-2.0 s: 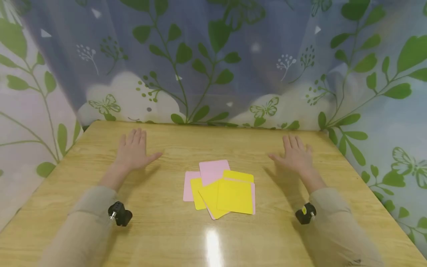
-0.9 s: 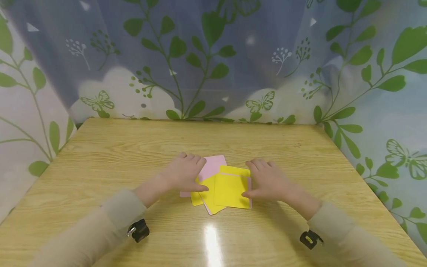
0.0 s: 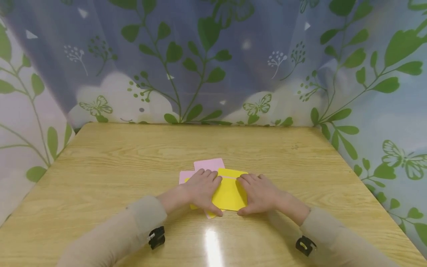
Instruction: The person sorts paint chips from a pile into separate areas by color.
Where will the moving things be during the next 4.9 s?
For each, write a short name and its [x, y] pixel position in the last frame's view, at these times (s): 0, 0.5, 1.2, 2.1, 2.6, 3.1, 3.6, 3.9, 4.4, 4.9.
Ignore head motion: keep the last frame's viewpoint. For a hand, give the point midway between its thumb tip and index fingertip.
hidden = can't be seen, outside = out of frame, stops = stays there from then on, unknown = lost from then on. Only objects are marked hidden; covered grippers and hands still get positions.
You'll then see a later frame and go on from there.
yellow paint chip: [229, 194] [229, 193] [211, 180] [146, 181] [138, 184] [138, 185] [144, 185] stops
left hand: [221, 193] [222, 191] [203, 180] [144, 182] [136, 185] [138, 183] [167, 173] [187, 175] [212, 181] [223, 188]
right hand: [236, 192] [236, 192] [219, 180] [162, 180] [154, 182] [154, 181] [186, 170] [210, 172] [236, 183] [239, 190]

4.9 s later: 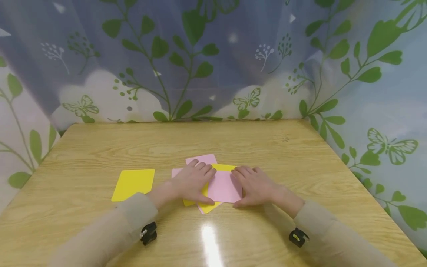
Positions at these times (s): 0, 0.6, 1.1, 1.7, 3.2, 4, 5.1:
pink paint chip: [225, 186] [225, 185] [228, 179] [240, 174] [278, 180] stops
yellow paint chip: [207, 202] [207, 202] [207, 202] [207, 202] [207, 202] [207, 202] [211, 190]
left hand: [215, 183] [218, 183] [223, 177] [234, 173] [262, 171] [217, 162] [205, 189]
right hand: [232, 185] [231, 185] [233, 179] [244, 174] [280, 176] [239, 167] [215, 185]

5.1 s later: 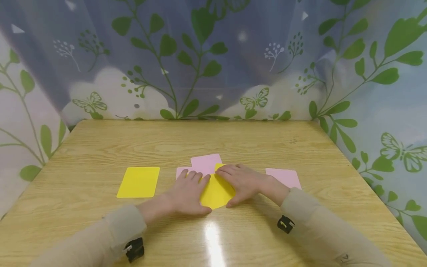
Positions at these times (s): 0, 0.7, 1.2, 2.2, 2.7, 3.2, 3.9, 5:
yellow paint chip: [216, 191] [215, 188] [213, 187] [216, 177] [190, 173] [161, 175] [136, 179] [138, 183]
left hand: [210, 189] [209, 187] [210, 184] [211, 176] [189, 173] [164, 173] [140, 178] [154, 168]
right hand: [220, 186] [221, 186] [218, 184] [220, 176] [199, 171] [172, 172] [150, 178] [167, 168]

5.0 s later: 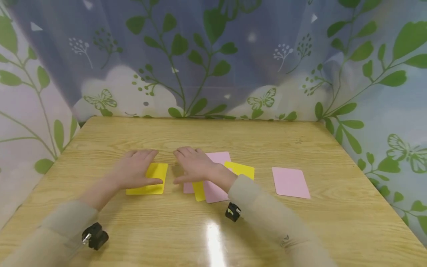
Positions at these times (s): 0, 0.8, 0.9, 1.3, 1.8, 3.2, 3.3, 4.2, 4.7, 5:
pink paint chip: [216, 188] [216, 188] [227, 186] [226, 185] [225, 183] [222, 180] stops
left hand: [163, 165] [207, 181] [210, 184] [213, 185] [215, 182] [217, 179] stops
right hand: [176, 165] [225, 181] stops

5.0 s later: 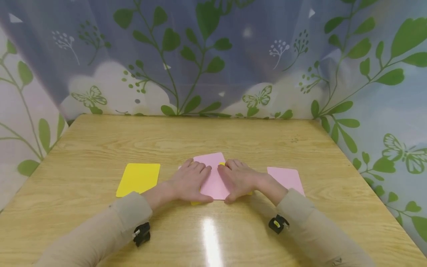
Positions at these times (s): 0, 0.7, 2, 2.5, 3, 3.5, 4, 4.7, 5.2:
pink paint chip: [215, 183] [232, 179] [289, 182] stops
yellow paint chip: [240, 176] [240, 176] [240, 176] [240, 176] [240, 176] [240, 176] [240, 176] [240, 186] [238, 186]
left hand: [212, 180] [225, 177] [280, 179] [280, 180] [261, 161] [236, 161] [227, 173] [227, 178] [227, 177]
right hand: [222, 182] [239, 176] [292, 180] [290, 181] [278, 160] [259, 160] [242, 174] stops

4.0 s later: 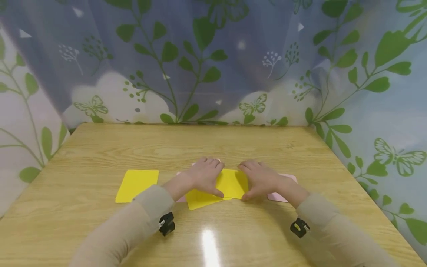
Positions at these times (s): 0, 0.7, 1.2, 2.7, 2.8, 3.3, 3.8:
yellow paint chip: [232, 184] [231, 183] [230, 183] [230, 181] [230, 180] [231, 177] [215, 176]
left hand: [224, 178] [224, 183] [224, 182] [226, 180] [227, 180] [225, 178] [209, 178]
right hand: [238, 179] [239, 181] [238, 181] [237, 179] [237, 179] [236, 177] [221, 176]

